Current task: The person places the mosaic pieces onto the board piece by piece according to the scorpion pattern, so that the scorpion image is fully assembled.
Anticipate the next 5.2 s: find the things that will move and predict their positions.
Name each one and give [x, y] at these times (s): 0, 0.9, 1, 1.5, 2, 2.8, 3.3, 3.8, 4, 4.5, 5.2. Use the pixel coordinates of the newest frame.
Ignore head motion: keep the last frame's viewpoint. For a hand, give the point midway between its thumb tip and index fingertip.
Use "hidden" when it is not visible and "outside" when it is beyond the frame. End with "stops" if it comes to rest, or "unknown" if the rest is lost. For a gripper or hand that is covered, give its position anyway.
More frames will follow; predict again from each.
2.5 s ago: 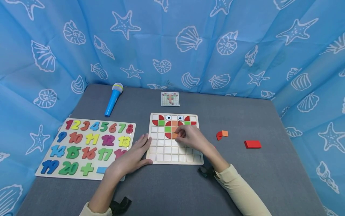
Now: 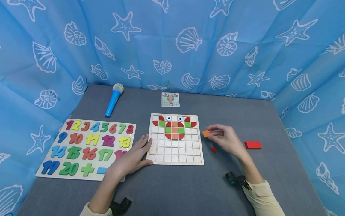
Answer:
orange square mosaic tile: [206, 133] [177, 143] stops
red and orange quarter-circle tile: [219, 134] [219, 134] [219, 134] [219, 134] [220, 134] [220, 135] [221, 133] [206, 137] [197, 142] [180, 150] [177, 150]
right hand: [211, 134] [182, 145] [181, 145] [181, 144] [200, 140] [223, 136] [224, 134] [209, 139] [201, 144] [183, 152] [179, 153]

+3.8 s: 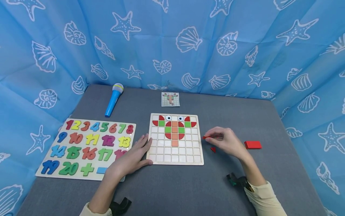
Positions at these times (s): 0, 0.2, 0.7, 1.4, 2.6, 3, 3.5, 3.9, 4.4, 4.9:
red and orange quarter-circle tile: [206, 137] [197, 142] [180, 150] [177, 150] stops
small red triangle tile: [213, 149] [213, 149] [213, 149] [213, 149] [213, 149] [214, 149] [214, 149] [214, 149] [210, 147] [190, 148]
right hand: [209, 139] [201, 143] [183, 152] [179, 153] [180, 152] [197, 148] [214, 150] [217, 151] [212, 149] [194, 148]

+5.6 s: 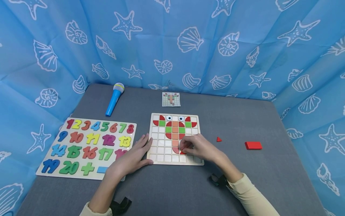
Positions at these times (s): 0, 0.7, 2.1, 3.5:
small red triangle tile: [219, 139] [219, 139] [218, 141] [185, 159]
right hand: [184, 150] [186, 150] [221, 142] [189, 161]

